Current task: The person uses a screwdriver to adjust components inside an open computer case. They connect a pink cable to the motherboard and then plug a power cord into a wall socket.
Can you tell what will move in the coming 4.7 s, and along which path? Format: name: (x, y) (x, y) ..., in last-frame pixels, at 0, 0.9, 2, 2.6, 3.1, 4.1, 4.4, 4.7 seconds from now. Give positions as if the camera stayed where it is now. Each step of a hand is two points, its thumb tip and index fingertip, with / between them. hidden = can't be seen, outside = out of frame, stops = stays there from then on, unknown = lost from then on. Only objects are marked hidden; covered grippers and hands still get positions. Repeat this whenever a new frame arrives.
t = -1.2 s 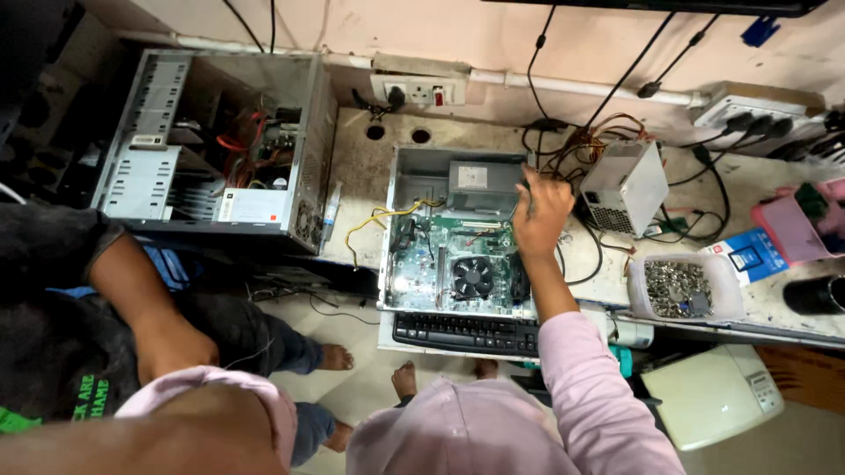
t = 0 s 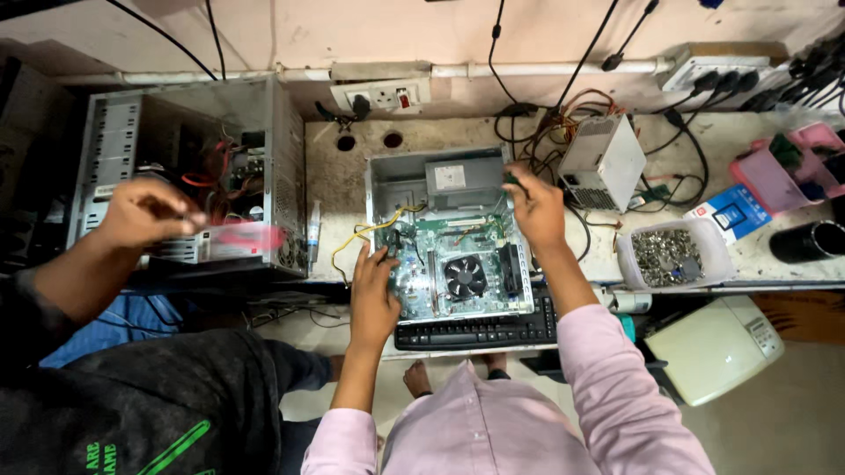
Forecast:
green-handled screwdriver: (512, 181) (594, 186) (601, 210) (525, 207) (510, 211) (554, 213) (582, 227) (581, 255)
left hand: (384, 292)/(395, 263) (379, 288)/(390, 256) (379, 279)/(391, 260) (380, 268)/(367, 252) (439, 291)/(423, 257) (371, 267)/(361, 252) (366, 268)/(366, 263) (364, 267)/(366, 262)
right hand: (510, 184)/(508, 167) (606, 185)/(629, 166) (615, 221)/(634, 204) (526, 217)/(525, 195) (501, 221)/(513, 196) (548, 218)/(558, 192) (580, 233)/(584, 217) (582, 276)/(584, 267)

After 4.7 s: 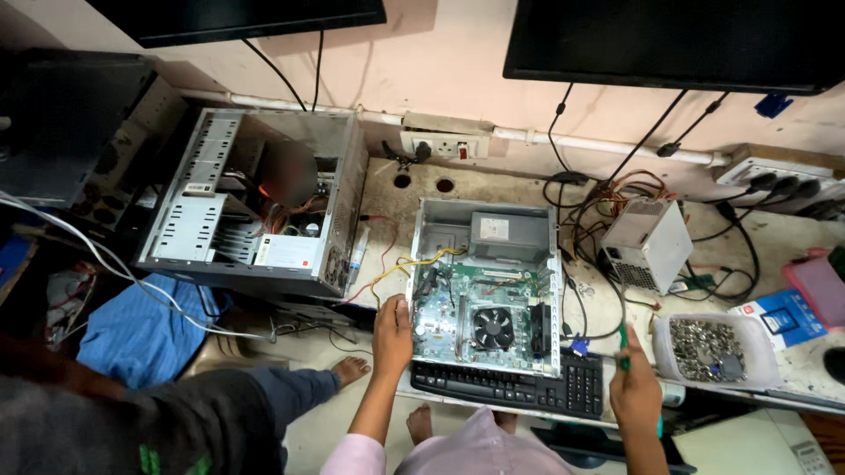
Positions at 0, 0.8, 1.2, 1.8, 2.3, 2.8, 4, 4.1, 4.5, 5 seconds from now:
left hand: (402, 304)/(404, 300) (403, 304)/(405, 300) (406, 304)/(405, 303) (418, 297)/(411, 302) stops
right hand: (620, 358)/(623, 349) (620, 349)/(621, 341) (511, 292)/(501, 282) (469, 273)/(456, 262) (470, 251)/(464, 255) (471, 272)/(472, 263) (463, 265)/(463, 260) (463, 266)/(463, 261) (462, 264)/(463, 259) (460, 263)/(450, 260)

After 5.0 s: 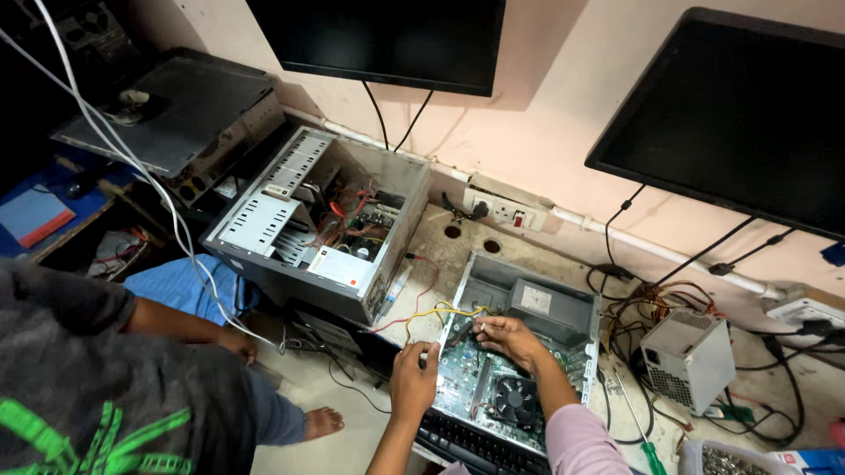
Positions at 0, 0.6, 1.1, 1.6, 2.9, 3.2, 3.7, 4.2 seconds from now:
left hand: (437, 347)/(432, 353) (434, 348)/(429, 352) (433, 348)/(429, 353) (433, 347)/(429, 354) (433, 347)/(429, 353) (433, 347)/(431, 354) (433, 348)/(429, 352) (432, 348)/(400, 323)
right hand: (486, 328)/(476, 322) (489, 331)/(490, 326) (486, 333)/(489, 327) (484, 333)/(494, 326) (469, 343)/(474, 341) (500, 328)/(497, 329) (483, 334)/(493, 329) (475, 313)/(471, 321)

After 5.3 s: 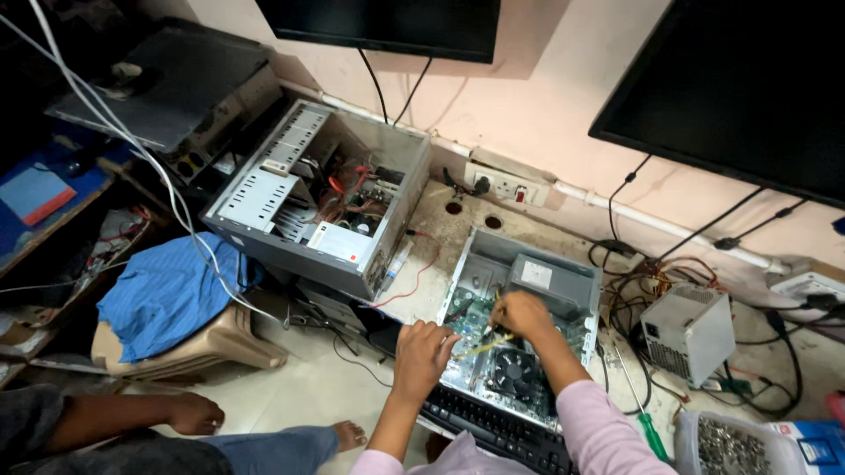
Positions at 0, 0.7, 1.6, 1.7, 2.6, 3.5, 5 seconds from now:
yellow and black power cable: (491, 342) (501, 362) (501, 362) (501, 362) (501, 362) (544, 343) (486, 306)
left hand: (459, 338)/(450, 336) (457, 337)/(448, 336) (454, 340)/(445, 339) (454, 341)/(445, 340) (454, 342)/(445, 342) (498, 328)/(505, 333) (517, 390)/(514, 390)
right hand: (492, 322)/(496, 317) (476, 296)/(474, 293) (472, 313)/(464, 307) (472, 313)/(464, 307) (467, 306)/(462, 302) (500, 397)/(497, 390) (565, 372)/(568, 367)

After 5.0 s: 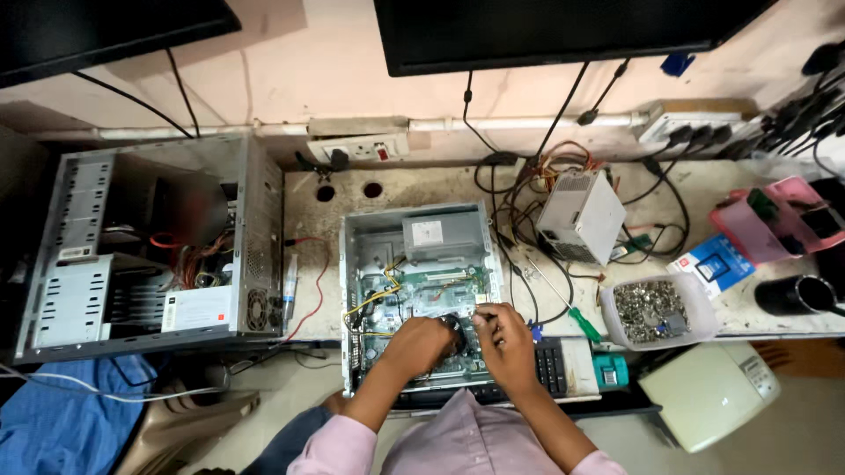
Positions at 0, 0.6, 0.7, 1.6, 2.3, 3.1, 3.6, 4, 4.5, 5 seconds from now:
yellow and black power cable: (359, 311) (364, 315) (366, 316) (374, 325) (374, 330) (375, 333) (375, 332) (377, 330) (377, 327) (377, 320)
left hand: (446, 350)/(445, 351) (466, 358)/(475, 348) (463, 361)/(476, 354) (471, 366)/(469, 359) (478, 356)/(477, 350) (478, 354)/(476, 352) (475, 357)/(473, 353) (476, 354)/(474, 349) (478, 354)/(478, 348) (476, 366)/(482, 356)

